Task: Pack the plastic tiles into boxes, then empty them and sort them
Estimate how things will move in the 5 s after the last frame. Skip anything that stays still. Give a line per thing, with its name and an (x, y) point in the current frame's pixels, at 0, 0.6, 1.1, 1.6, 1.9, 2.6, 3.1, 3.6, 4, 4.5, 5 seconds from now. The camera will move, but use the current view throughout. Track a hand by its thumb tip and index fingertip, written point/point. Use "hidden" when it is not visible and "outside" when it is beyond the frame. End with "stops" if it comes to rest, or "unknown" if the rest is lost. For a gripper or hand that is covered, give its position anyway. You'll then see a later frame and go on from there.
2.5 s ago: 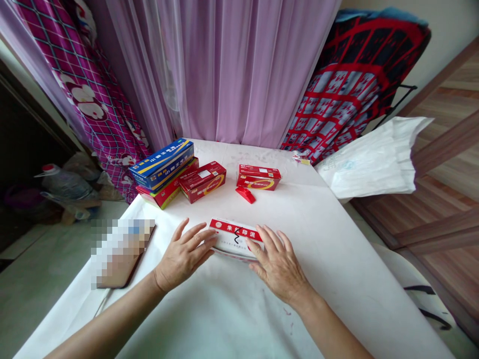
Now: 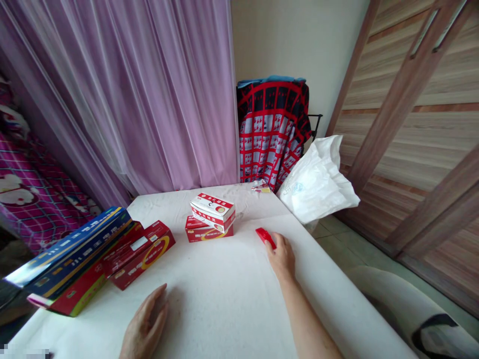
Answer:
white box with red stripes: (213, 211) (213, 211) (213, 211) (213, 211) (213, 211) (213, 212) (212, 213) (207, 215) (207, 216) (211, 281) (227, 333)
left hand: (161, 308)/(162, 290) (170, 321)/(168, 305) outside outside outside/(138, 344) (119, 356)/(129, 339) (118, 356)/(129, 339) (123, 352)/(134, 335) (126, 349)/(136, 334) (120, 354)/(135, 335) outside/(161, 337)
right hand: (270, 240)/(271, 235) (285, 297)/(283, 285) (281, 332)/(276, 317) (275, 336)/(267, 323) (268, 321)/(262, 312) (218, 224)/(237, 200) (220, 222)/(235, 199) (206, 220)/(210, 210) (209, 221)/(211, 208) (227, 299)/(215, 281) (238, 346)/(230, 310)

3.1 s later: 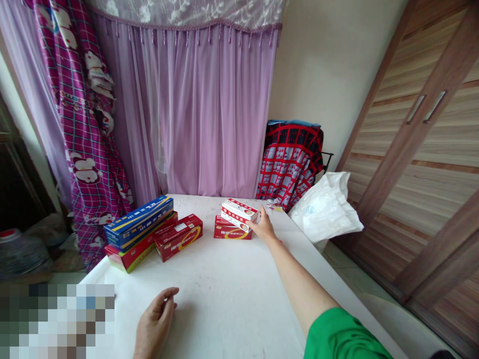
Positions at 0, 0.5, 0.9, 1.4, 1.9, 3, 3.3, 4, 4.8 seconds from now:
white box with red stripes: (239, 214) (237, 214) (237, 215) (242, 262) (255, 300) (257, 298) (257, 297) (258, 298) (258, 292)
left hand: (175, 297)/(176, 292) (175, 298)/(177, 293) (175, 297)/(178, 293) (173, 299)/(178, 292) (206, 306)/(206, 291) (238, 306)/(236, 267) (242, 305)/(235, 267) (234, 258)/(233, 249) (244, 241)/(241, 238)
right hand: (247, 222)/(260, 206) (238, 217)/(240, 211) (240, 218)/(241, 209) (255, 277)/(246, 261) (265, 307)/(258, 284) (273, 309)/(261, 287) (273, 304)/(259, 287) (275, 255)/(270, 257) (275, 260)/(274, 262)

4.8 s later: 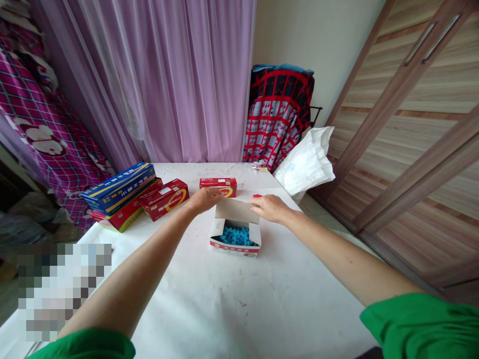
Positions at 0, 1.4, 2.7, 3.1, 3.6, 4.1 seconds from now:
white box with red stripes: (236, 235) (232, 223) (231, 219) (232, 216) (225, 219) (229, 219)
bunch of blue plastic tiles: (236, 235) (232, 248) (232, 243) stops
left hand: (224, 197)/(221, 196) (217, 245)/(216, 246) (213, 226)/(213, 220) (211, 233)/(210, 221) (206, 226)/(206, 220) (208, 225)/(207, 220)
right hand: (251, 210)/(250, 212) (251, 245)/(247, 247) (254, 224)/(251, 216) (255, 229)/(252, 220) (249, 226)/(247, 214) (245, 226)/(246, 214)

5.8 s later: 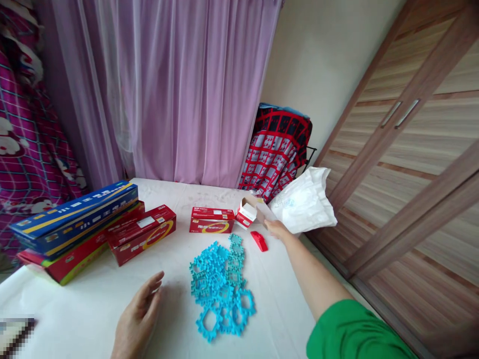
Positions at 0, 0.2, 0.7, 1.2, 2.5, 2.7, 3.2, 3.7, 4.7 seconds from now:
red box with yellow swoosh: (212, 220) (212, 220) (212, 220) (212, 220) (216, 268) (218, 272) (220, 270) (221, 267) (223, 266)
left hand: (161, 290)/(161, 275) (162, 290)/(162, 276) (165, 292)/(165, 278) (167, 289)/(166, 277) (169, 285)/(170, 270) (186, 272)/(185, 255) (196, 263)/(193, 245) (198, 270)/(200, 247) (202, 267)/(197, 256)
right hand: (258, 215)/(262, 224) (269, 215)/(270, 216) (246, 222)/(244, 223) unknown

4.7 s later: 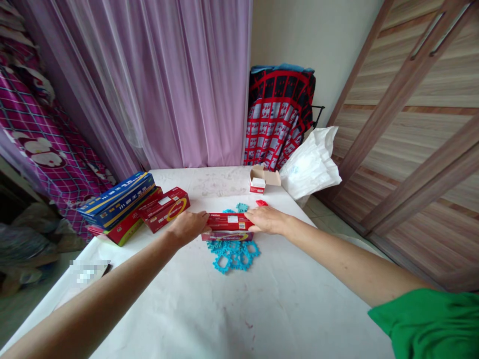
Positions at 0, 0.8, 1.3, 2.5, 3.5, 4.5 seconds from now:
red box with yellow swoosh: (228, 226) (227, 231) (228, 235) (227, 240) stops
left hand: (211, 228)/(206, 221) (210, 225)/(205, 226) (207, 222)/(203, 225) (210, 246)/(206, 228) (196, 241)/(193, 222) (203, 207)/(199, 203)
right hand: (249, 230)/(248, 222) (248, 224)/(247, 223) (248, 220)/(244, 220) (251, 242)/(242, 225) (257, 224)/(251, 218) (244, 203)/(245, 205)

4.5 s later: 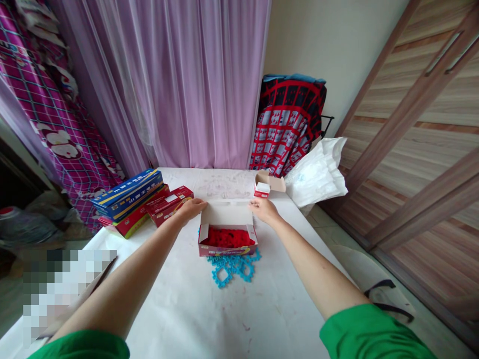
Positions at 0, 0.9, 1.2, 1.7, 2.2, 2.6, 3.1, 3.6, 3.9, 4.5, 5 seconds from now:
red box with yellow swoosh: (228, 239) (228, 244) (229, 245) (227, 244) (229, 207) (228, 219) (229, 221) (231, 223) (231, 227) (232, 218) (233, 205)
bunch of red plastic tiles: (228, 237) (228, 237) (228, 238) (226, 238) (230, 213) (226, 232) (226, 234) (222, 241) stops
left hand: (209, 206)/(205, 202) (206, 236)/(208, 229) (205, 232)/(204, 233) (204, 234)/(200, 226) (204, 211)/(205, 204) (203, 229)/(205, 220) (207, 224)/(204, 222) (206, 235)/(205, 229) (203, 242)/(206, 232) (204, 233)/(206, 221) (204, 219)/(204, 208)
right hand: (249, 205)/(249, 208) (250, 235)/(244, 225) (250, 230)/(247, 230) (255, 229)/(252, 233) (255, 210)/(250, 203) (253, 229)/(248, 221) (251, 223)/(251, 222) (252, 234)/(250, 231) (253, 239)/(252, 232) (253, 232)/(253, 225) (255, 220)/(256, 215)

